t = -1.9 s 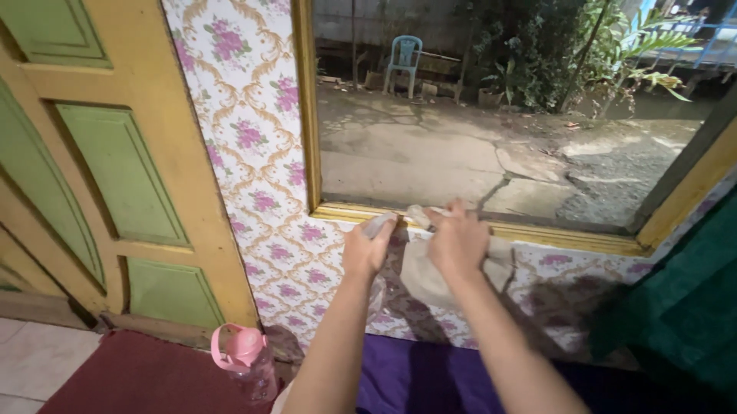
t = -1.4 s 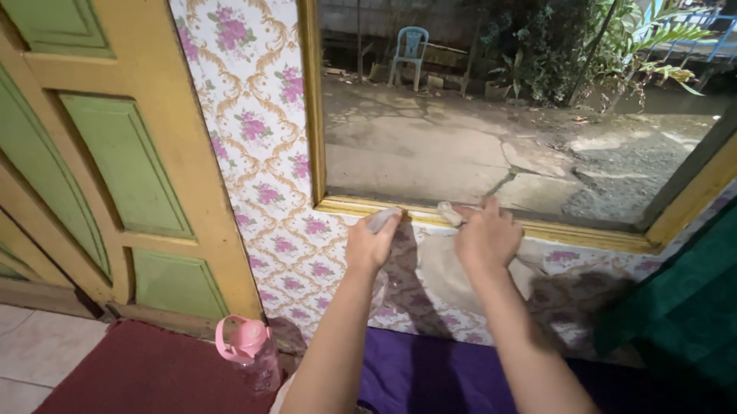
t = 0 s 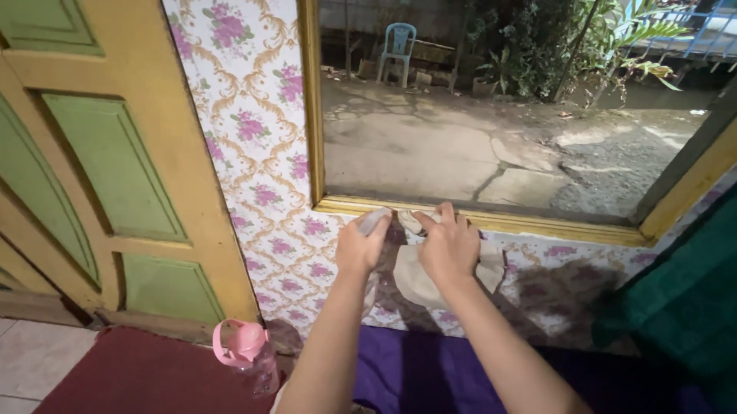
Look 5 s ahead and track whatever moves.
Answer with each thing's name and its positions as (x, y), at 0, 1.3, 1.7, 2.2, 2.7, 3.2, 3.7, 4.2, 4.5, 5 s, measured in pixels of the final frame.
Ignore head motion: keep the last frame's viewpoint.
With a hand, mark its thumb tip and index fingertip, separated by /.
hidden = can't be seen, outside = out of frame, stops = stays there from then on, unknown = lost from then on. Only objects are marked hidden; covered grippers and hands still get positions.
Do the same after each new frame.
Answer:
beige cleaning cloth: (419, 269) (438, 268) (475, 267) (414, 260) (463, 266) (412, 262) (474, 265) (419, 265) (418, 259) (390, 258)
clear spray bottle: (367, 253) (370, 253) (369, 254) (368, 254) (367, 255) (368, 254) (369, 256) (370, 256) (364, 255) (340, 248)
left hand: (395, 214)/(376, 214) (396, 217)/(374, 216) (394, 218)/(373, 217) (392, 217)/(377, 217) (392, 220)/(375, 218) (391, 219)/(378, 218) (393, 221)/(378, 218) (395, 220)/(380, 217) (391, 217)/(374, 217) (357, 203)/(354, 218)
right hand: (430, 237)/(414, 218) (454, 238)/(437, 222) (491, 234)/(481, 215) (425, 223)/(413, 204) (480, 229)/(463, 212) (415, 227)/(405, 204) (493, 234)/(477, 213) (429, 230)/(421, 207) (432, 233)/(425, 203) (393, 224)/(383, 203)

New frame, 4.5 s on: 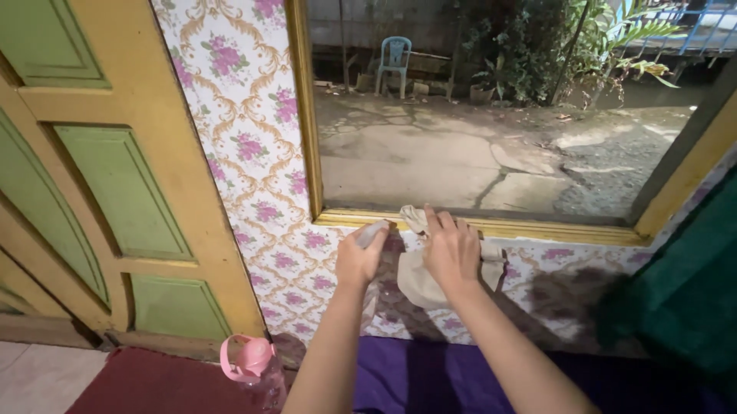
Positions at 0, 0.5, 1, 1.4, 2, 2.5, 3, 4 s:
beige cleaning cloth: (421, 267) (394, 267) (388, 259) (391, 219) (369, 238) (357, 164) (370, 232) (385, 245)
clear spray bottle: (367, 265) (343, 259) (324, 226) (320, 236) (304, 245) (297, 256) (304, 256) (322, 264)
left hand: (392, 226)/(376, 227) (358, 214)/(356, 229) (338, 179)/(335, 200) (333, 192)/(331, 210) (313, 202)/(313, 218) (306, 210)/(306, 224) (313, 213)/(314, 231) (333, 219)/(332, 236)
right hand: (434, 240)/(425, 211) (395, 233)/(384, 213) (390, 233)/(384, 210) (399, 180)/(391, 156) (366, 198)/(350, 188) (367, 110)/(354, 87) (369, 194)/(353, 184) (392, 208)/(376, 197)

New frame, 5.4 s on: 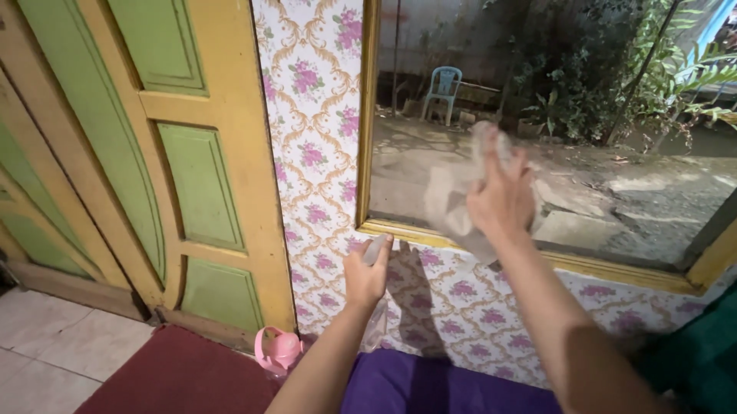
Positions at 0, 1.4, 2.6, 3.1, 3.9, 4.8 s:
beige cleaning cloth: (463, 205) (395, 177) (500, 206) (511, 217) (449, 265) (409, 271)
clear spray bottle: (373, 281) (350, 292) (406, 271) (403, 278) (391, 281) (359, 295)
left hand: (391, 237)/(387, 253) (365, 245)/(366, 265) (425, 255)/(417, 248) (421, 254)/(414, 245) (405, 257)/(400, 246) (374, 273)/(369, 263)
right hand: (478, 181)/(487, 124) (414, 141)/(424, 94) (547, 162)/(544, 130) (539, 187)/(538, 153) (465, 226)/(451, 200) (421, 243)/(412, 223)

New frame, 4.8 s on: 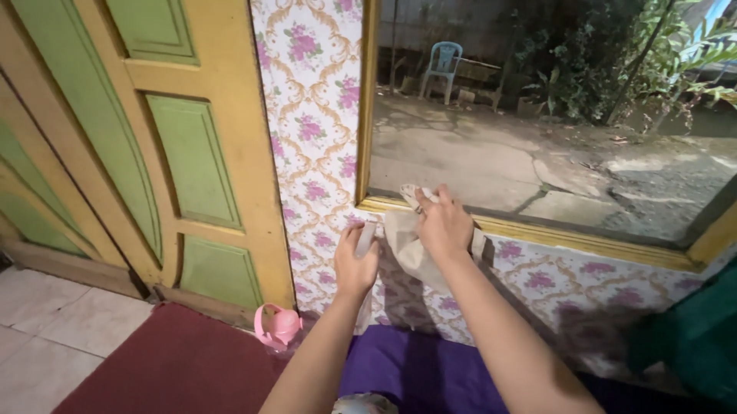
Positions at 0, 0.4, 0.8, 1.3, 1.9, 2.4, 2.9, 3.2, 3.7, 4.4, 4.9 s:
beige cleaning cloth: (412, 241) (394, 232) (394, 234) (433, 246) (526, 262) (537, 265) (517, 269) (538, 245) (458, 211) (488, 246) (513, 262)
clear spray bottle: (363, 265) (355, 258) (355, 258) (385, 243) (461, 230) (493, 216) (490, 215) (455, 236) (401, 235) (420, 251) (423, 258)
left hand: (378, 243)/(372, 234) (370, 239)/(364, 231) (370, 238)/(364, 231) (401, 222)/(395, 214) (485, 207)/(476, 203) (523, 196)/(515, 191) (520, 200)/(505, 197) (481, 209)/(468, 205) (419, 206)/(404, 202) (444, 222)/(430, 206) (446, 235)/(440, 226)
right hand: (425, 213)/(416, 193) (394, 212)/(383, 189) (396, 206)/(382, 193) (440, 208)/(423, 201) (494, 230)/(489, 219) (492, 222)/(494, 219) (520, 227)/(517, 218) (579, 223)/(588, 202) (490, 190)/(504, 156) (525, 225)/(533, 199) (539, 235)/(541, 211)

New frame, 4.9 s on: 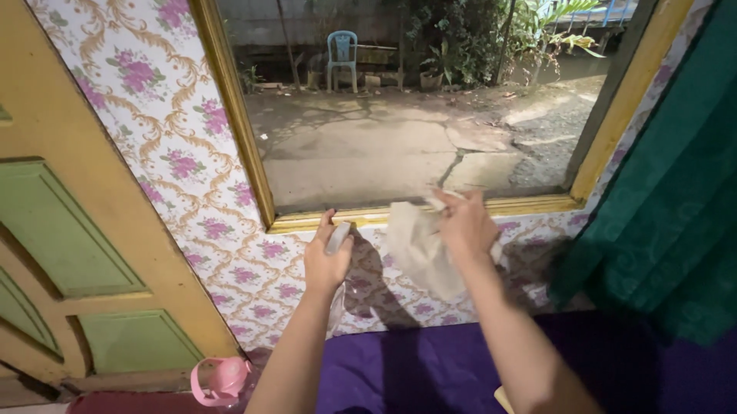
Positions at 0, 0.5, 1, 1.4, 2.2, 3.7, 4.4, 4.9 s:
beige cleaning cloth: (424, 246) (379, 250) (462, 209) (418, 190) (427, 197) (390, 251) (378, 254) (368, 267)
clear spray bottle: (335, 269) (329, 269) (330, 269) (328, 270) (322, 267) (310, 277) (301, 283) (298, 282)
left hand: (351, 239)/(345, 231) (347, 239)/(344, 231) (346, 238)/(342, 231) (345, 237)/(342, 231) (339, 236)/(334, 223) (327, 254)/(316, 251) (314, 259)/(310, 254) (312, 261)/(311, 252)
right hand: (440, 215)/(436, 192) (388, 219)/(372, 207) (492, 187)/(501, 162) (436, 147)/(439, 121) (446, 149)/(442, 125) (348, 232)/(328, 216) (337, 237)/(315, 219) (361, 241)/(336, 232)

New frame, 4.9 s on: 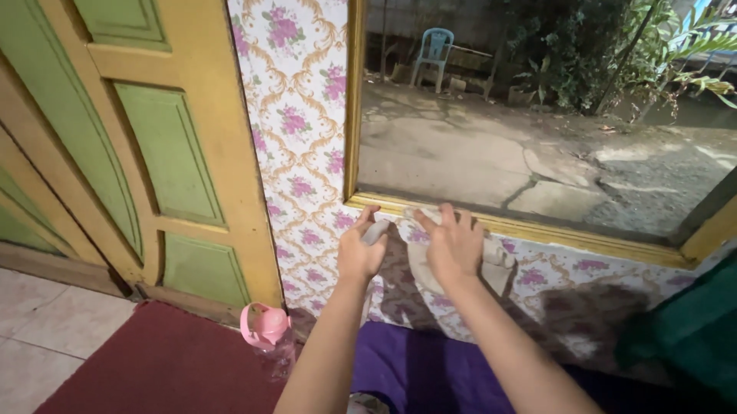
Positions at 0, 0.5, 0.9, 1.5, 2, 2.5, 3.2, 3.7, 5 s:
beige cleaning cloth: (438, 260) (434, 263) (436, 265) (454, 270) (422, 267) (431, 267) (470, 272) (433, 271) (397, 243)
clear spray bottle: (368, 255) (369, 256) (368, 254) (369, 254) (369, 257) (366, 253) (370, 249) (370, 252) (330, 252)
left hand: (387, 239)/(386, 231) (387, 239)/(387, 229) (389, 237)/(386, 228) (389, 238)/(386, 231) (388, 240)/(387, 229) (384, 236)/(383, 219) (388, 234)/(382, 216) (389, 235)/(386, 223) (344, 230)/(341, 229)
right hand: (438, 232)/(414, 218) (417, 229)/(398, 213) (447, 230)/(423, 219) (466, 244)/(449, 220) (414, 231)/(402, 209) (418, 230)/(400, 211) (479, 241)/(458, 221) (444, 240)/(435, 214) (356, 215)/(344, 195)

